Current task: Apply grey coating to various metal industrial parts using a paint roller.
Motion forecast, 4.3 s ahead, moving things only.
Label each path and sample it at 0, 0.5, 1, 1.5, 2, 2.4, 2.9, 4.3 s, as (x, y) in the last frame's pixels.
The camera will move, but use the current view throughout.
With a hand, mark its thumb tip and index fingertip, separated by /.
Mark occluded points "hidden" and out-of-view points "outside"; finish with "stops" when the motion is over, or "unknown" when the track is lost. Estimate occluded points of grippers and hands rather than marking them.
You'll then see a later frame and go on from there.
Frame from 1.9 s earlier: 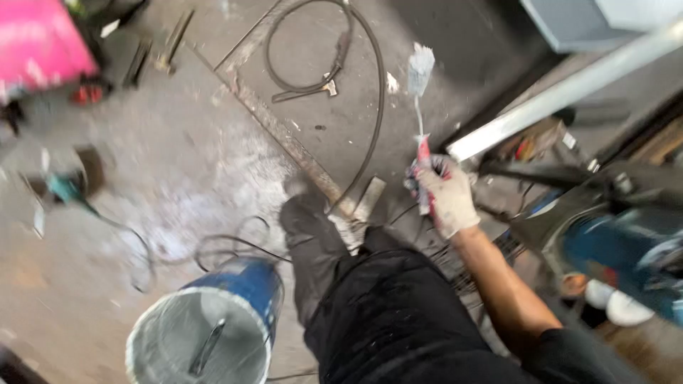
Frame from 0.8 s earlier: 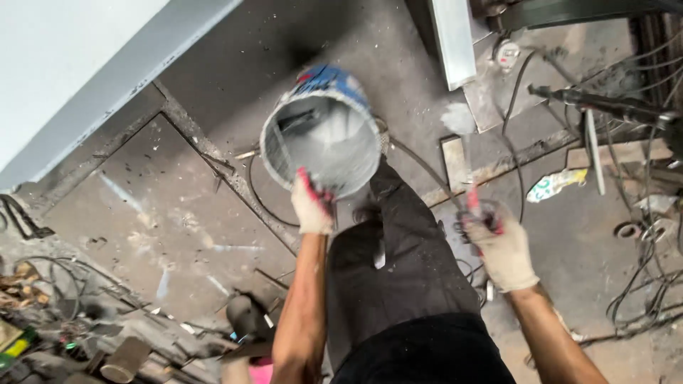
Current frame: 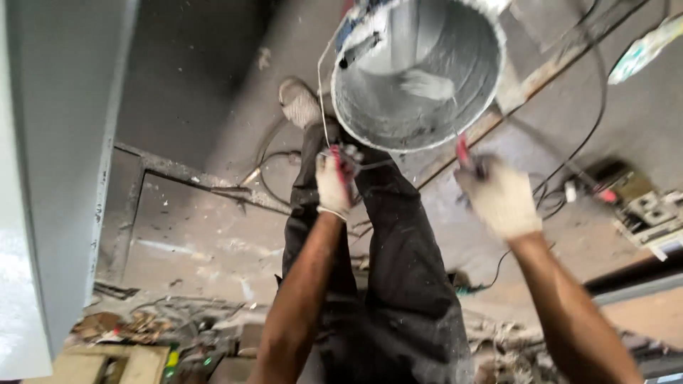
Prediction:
red-handled paint roller: (458, 130) (394, 64) (433, 104) (435, 144) (424, 148) (410, 154) (426, 151) outside
left hand: (335, 150)/(338, 150) (272, 168)/(280, 164) (242, 232)/(249, 224) (188, 236)/(192, 222) (137, 234)/(151, 216) (192, 247)/(204, 233) (146, 281)/(156, 276) (161, 279)/(173, 276)
right hand: (462, 174)/(469, 168) (400, 82)/(403, 88) (441, 121)/(445, 123) (437, 178)/(436, 170) (420, 179)/(424, 179) (406, 178)/(407, 182) (416, 187)/(427, 186) outside

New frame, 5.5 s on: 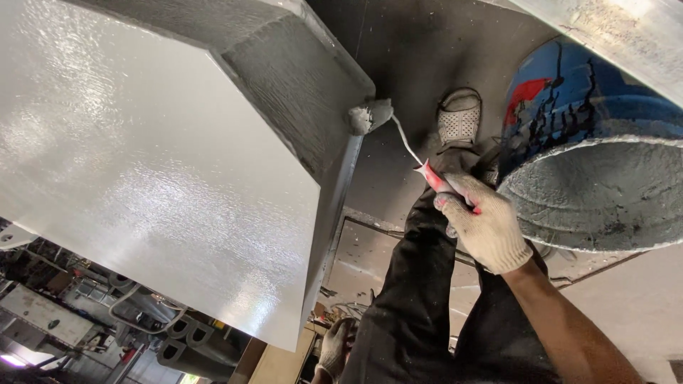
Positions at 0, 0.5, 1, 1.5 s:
red-handled paint roller: (411, 151) (410, 88) (412, 74) (376, 83)
left hand: (345, 323)/(353, 321) (350, 325)/(358, 325) (359, 327)/(368, 325) (358, 331)/(365, 330)
right hand: (437, 200)/(440, 173) (432, 140)/(436, 117) (441, 122)/(443, 105) (422, 142)/(420, 117)

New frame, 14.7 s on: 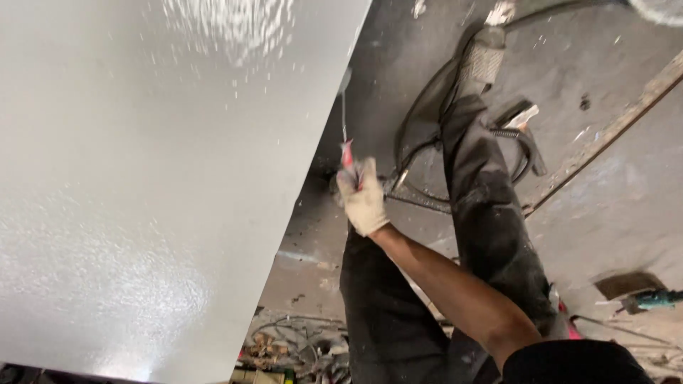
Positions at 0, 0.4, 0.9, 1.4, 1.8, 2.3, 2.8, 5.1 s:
red-handled paint roller: (345, 130) (339, 140) (342, 172) (605, 66) outside outside outside hidden
right hand: (343, 174)/(352, 169) (332, 193)/(339, 194) (337, 223)/(337, 214) (582, 134)/(603, 126) outside outside outside unknown

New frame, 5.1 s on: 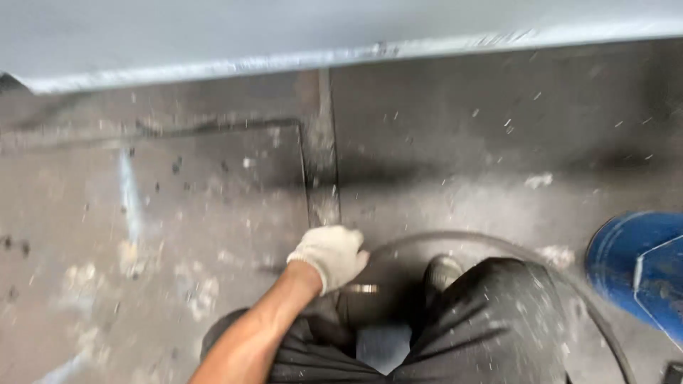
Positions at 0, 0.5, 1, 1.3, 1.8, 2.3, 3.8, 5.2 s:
red-handled paint roller: hidden hidden hidden outside (161, 26) outside (173, 78) outside
left hand: (371, 241)/(356, 238) (359, 213)/(342, 211) (374, 214)/(356, 208) (374, 259)/(359, 264) (342, 246)/(339, 243) (307, 261)/(307, 259) (318, 273)/(308, 271) (324, 261)/(309, 264)

